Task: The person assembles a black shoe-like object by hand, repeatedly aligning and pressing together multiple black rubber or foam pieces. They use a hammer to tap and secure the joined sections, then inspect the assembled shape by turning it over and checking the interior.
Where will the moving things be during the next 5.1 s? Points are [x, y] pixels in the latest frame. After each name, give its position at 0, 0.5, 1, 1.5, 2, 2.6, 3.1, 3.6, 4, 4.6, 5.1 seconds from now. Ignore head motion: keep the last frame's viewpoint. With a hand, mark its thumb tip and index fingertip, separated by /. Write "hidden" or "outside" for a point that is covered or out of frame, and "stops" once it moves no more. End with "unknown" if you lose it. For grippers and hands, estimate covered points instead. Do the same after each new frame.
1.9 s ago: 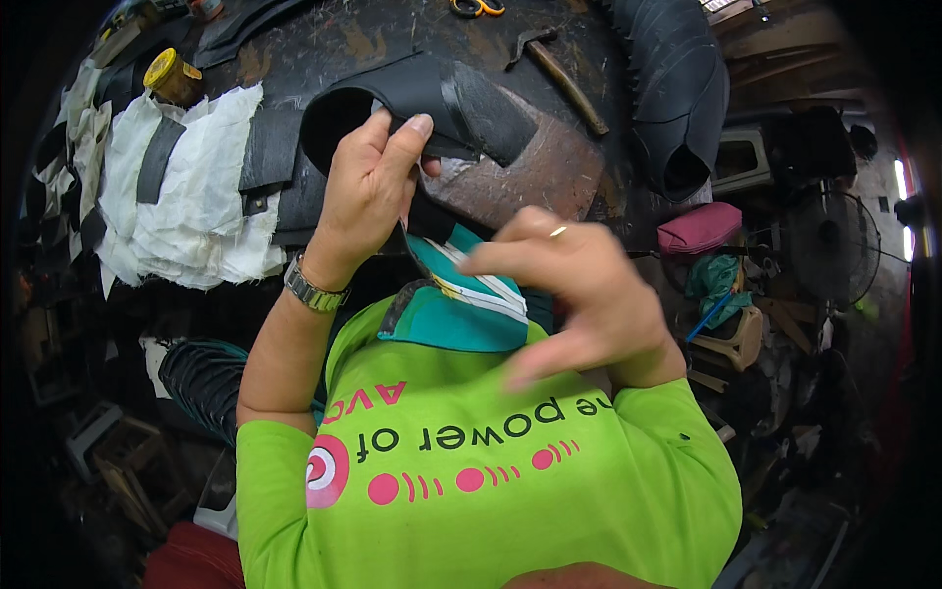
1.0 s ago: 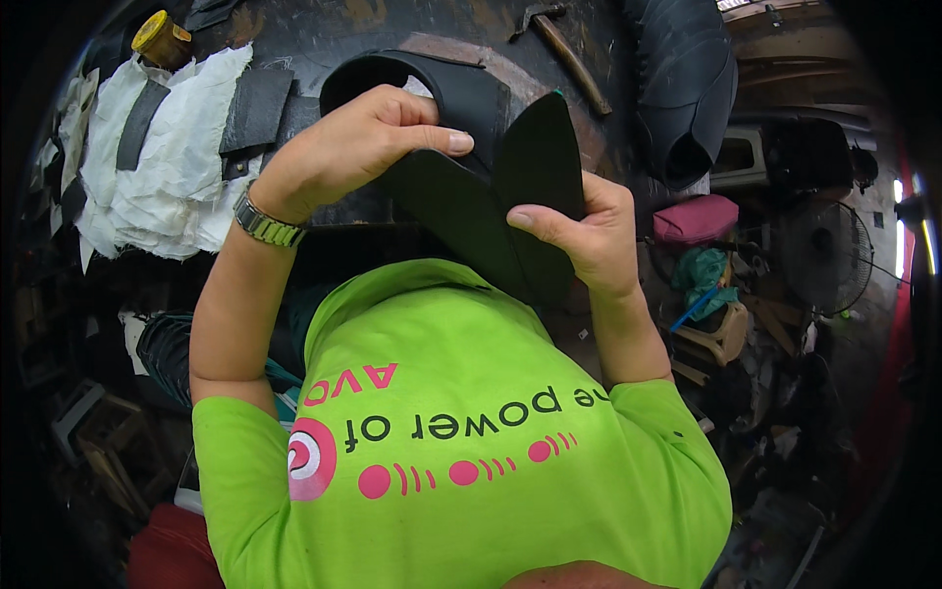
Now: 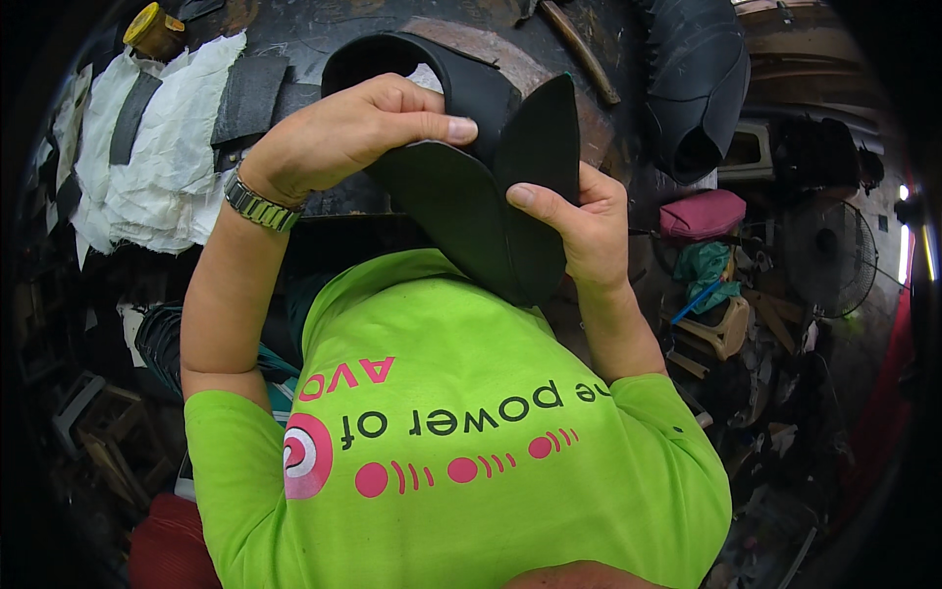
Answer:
left hand: [467, 133]/[426, 163] [488, 176]/[438, 152] [478, 182]/[469, 159] [496, 172]/[472, 151] [480, 174]/[469, 143] [475, 189]/[466, 153] [490, 197]/[475, 149] [454, 197]/[429, 157] [456, 183]/[442, 158] [442, 176]/[428, 158] [442, 155]/[439, 124]
right hand: [514, 194]/[510, 169] [514, 189]/[524, 162] [527, 178]/[559, 170] [519, 157]/[547, 157] [526, 131]/[529, 154] [533, 129]/[526, 149] [531, 114]/[518, 120] [516, 148]/[490, 139] [511, 159]/[492, 140] [501, 182]/[488, 140] [499, 181]/[483, 144]

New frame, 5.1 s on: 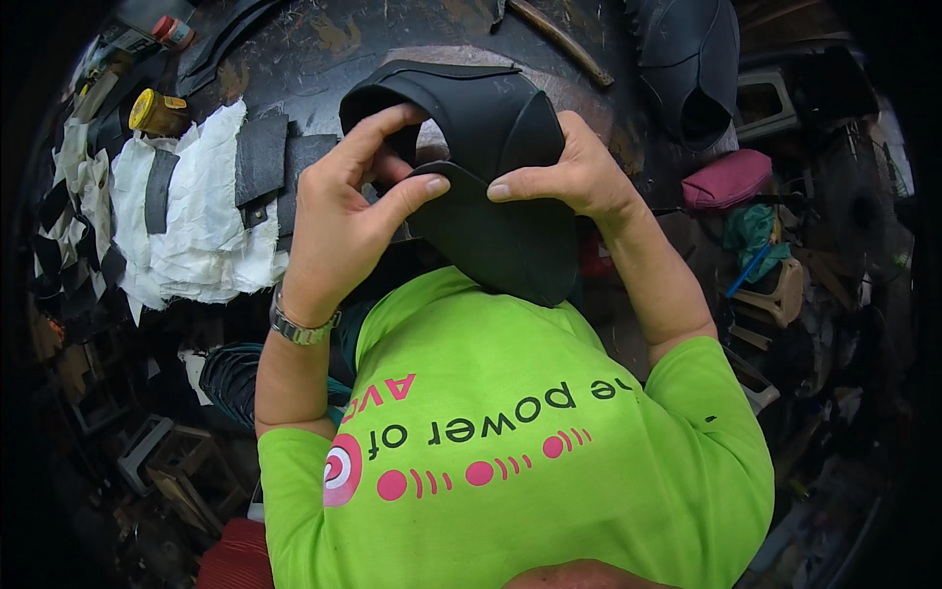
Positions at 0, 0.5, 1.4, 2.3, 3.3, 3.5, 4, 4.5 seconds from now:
black shoe upper with teal lining: [478, 169] [469, 171] [461, 178] [457, 128] [462, 132] [459, 132] [472, 122] [480, 117]
wooden-handled hammer: [556, 35] [556, 35] [556, 35] [556, 35] [517, 163] [509, 152] [540, 114] [565, 108]
left hand: [435, 181]/[427, 152] [431, 183]/[433, 154] [426, 181]/[420, 161] [439, 205]/[458, 169] [374, 189]/[368, 151] [356, 178]/[356, 136] [363, 131]/[380, 96] [375, 103]/[400, 71]
right hand: [496, 192]/[476, 160] [487, 198]/[464, 161] [468, 199]/[455, 172] [538, 149]/[516, 107] [523, 194]/[510, 150] [510, 184]/[499, 149] [509, 150]/[503, 127] [556, 147]/[552, 118]

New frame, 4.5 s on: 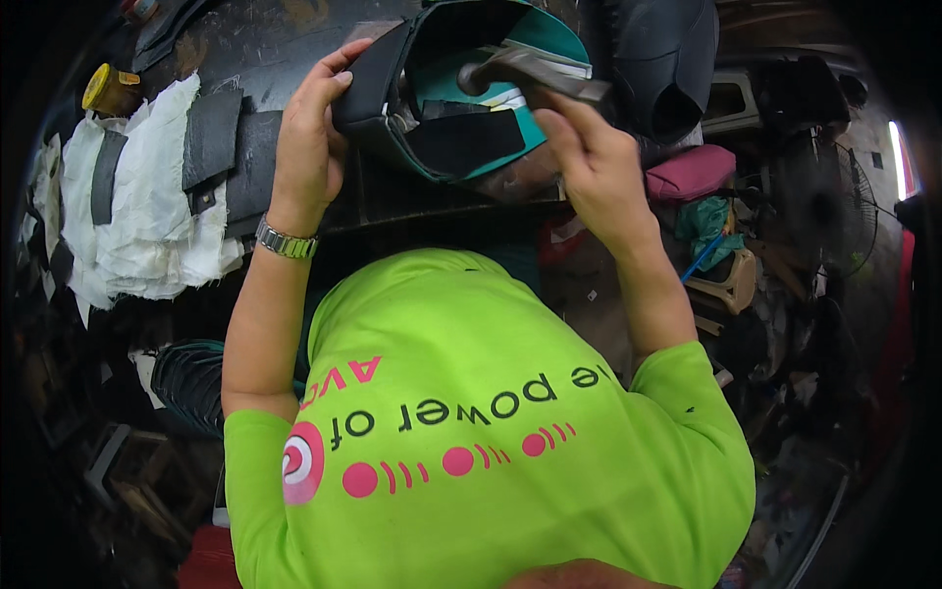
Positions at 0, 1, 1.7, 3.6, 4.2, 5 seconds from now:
black shoe upper with teal lining: [449, 96] [479, 99] [474, 99] [411, 139] [439, 131] [671, 78]
wooden-handled hammer: [542, 91] [566, 160] [546, 126] [558, 74] stops
left hand: [338, 76]/[367, 44] [407, 76]/[401, 47] [404, 69]/[401, 46] [345, 134]/[345, 101] [362, 130]/[406, 122] [400, 163]/[412, 140]
right hand: [527, 131]/[524, 101] [563, 200]/[554, 158] [536, 155]/[539, 120] [520, 174]/[511, 109] [521, 187]/[516, 136] [665, 116]/[700, 108]

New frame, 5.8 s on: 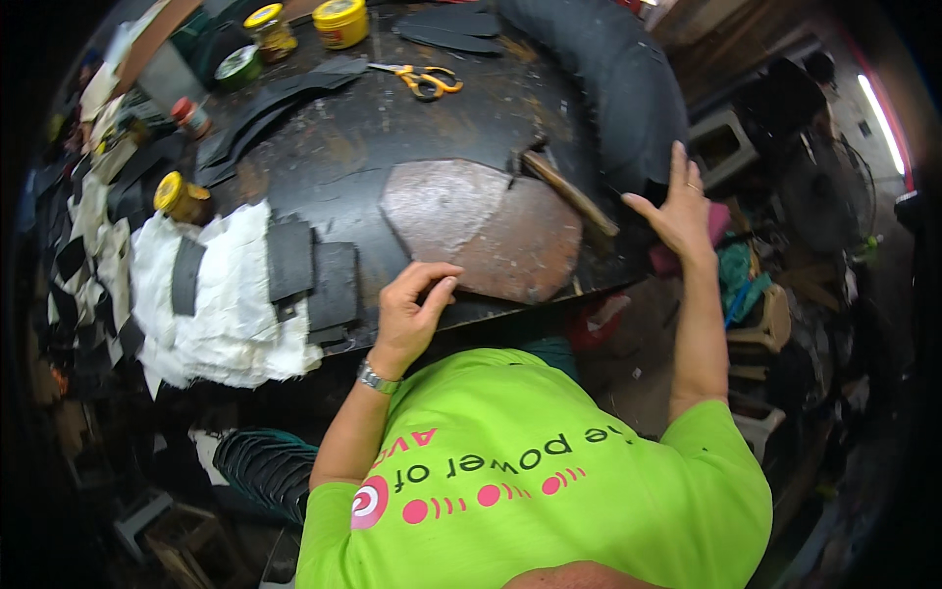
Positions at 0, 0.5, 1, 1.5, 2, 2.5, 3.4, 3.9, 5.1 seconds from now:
black two-lobed shoe vamp piece: [449, 29] [449, 29] [459, 32] [457, 42] [434, 121] [442, 114] [527, 305] [536, 272] [501, 325]
long black stitched shoe panel: [272, 106] [272, 106] [272, 106] [272, 106] [286, 93] [238, 75] [412, 169] [401, 184] [401, 215]
left hand: [448, 282]/[454, 271] [386, 320]/[385, 310] [299, 203]/[304, 197] [270, 90]/[264, 79] [269, 113]/[250, 89] [238, 20]/[221, 18] [451, 278]/[449, 238] [452, 296]/[461, 250] [406, 298]/[442, 263]
right hand: [628, 191]/[681, 140] [471, 64]/[484, 47] [485, 31]/[505, 22] [513, 21]/[511, 19] [464, 118]/[491, 82] [464, 109]/[493, 79] [546, 234]/[533, 223] [548, 219]/[548, 201] [493, 282]/[480, 255]

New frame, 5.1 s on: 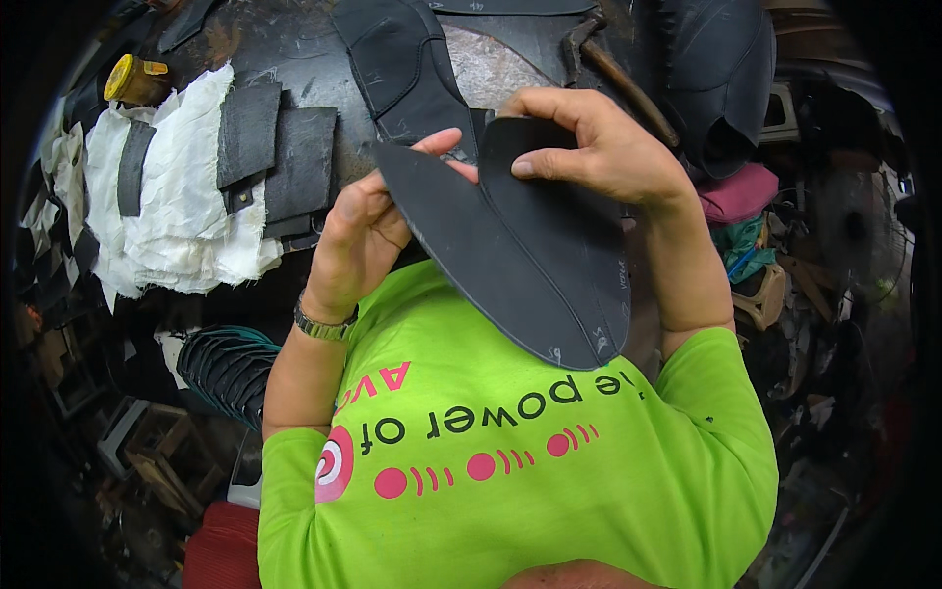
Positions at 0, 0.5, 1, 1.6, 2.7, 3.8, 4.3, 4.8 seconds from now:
wooden-handled hammer: [621, 81] [621, 81] [621, 81] [621, 81] [621, 81] [599, 51] [633, 43] [504, 80]
black two-lobed shoe vamp piece: [523, 243] [529, 227] [521, 231] [520, 231] [530, 232] [530, 208] [532, 207] [523, 215]
long black stitched shoe panel: [405, 74] [406, 71] [406, 75] [404, 80] [402, 75] [394, 57] stops
left hand: [395, 191]/[451, 145] [460, 193]/[449, 155] [452, 196]/[439, 168] [453, 188]/[440, 169] [455, 181]/[443, 173] [458, 167]/[446, 153] stops
right hand: [516, 181]/[504, 143] [505, 172]/[515, 134] [501, 173]/[513, 139] [502, 170]/[516, 138] [500, 157]/[514, 128] [590, 59]/[600, 38] [620, 73]/[623, 40] [512, 122]/[508, 97]

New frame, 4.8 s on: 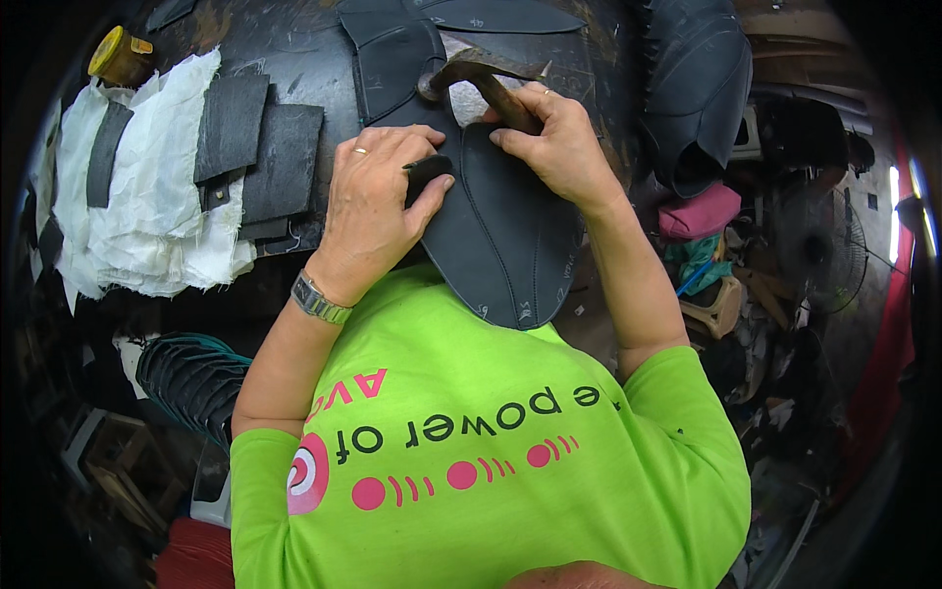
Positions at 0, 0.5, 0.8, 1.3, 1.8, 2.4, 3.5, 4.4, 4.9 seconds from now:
wooden-handled hammer: [497, 94] [482, 90] [495, 89] [535, 128] [527, 194] [613, 96] [613, 96] [613, 96] [591, 69]
long black stitched shoe panel: [395, 62] [392, 63] [390, 59] [401, 63] [402, 77] [415, 68] [427, 70] [424, 73] [409, 78]
left hand: [438, 181]/[432, 158] [439, 181]/[433, 156] [440, 179]/[438, 148] [432, 177]/[424, 145] [430, 176]/[412, 147] [447, 194]/[440, 175] [398, 172]/[382, 162] [397, 158]/[369, 153] [398, 141]/[369, 138]
right hand: [496, 135]/[493, 110] [480, 130]/[477, 110] [491, 119]/[492, 88] [541, 151]/[539, 112] [539, 196]/[541, 157] [499, 163]/[485, 79] [456, 181]/[480, 161] [446, 185]/[456, 166] [594, 89]/[594, 53]

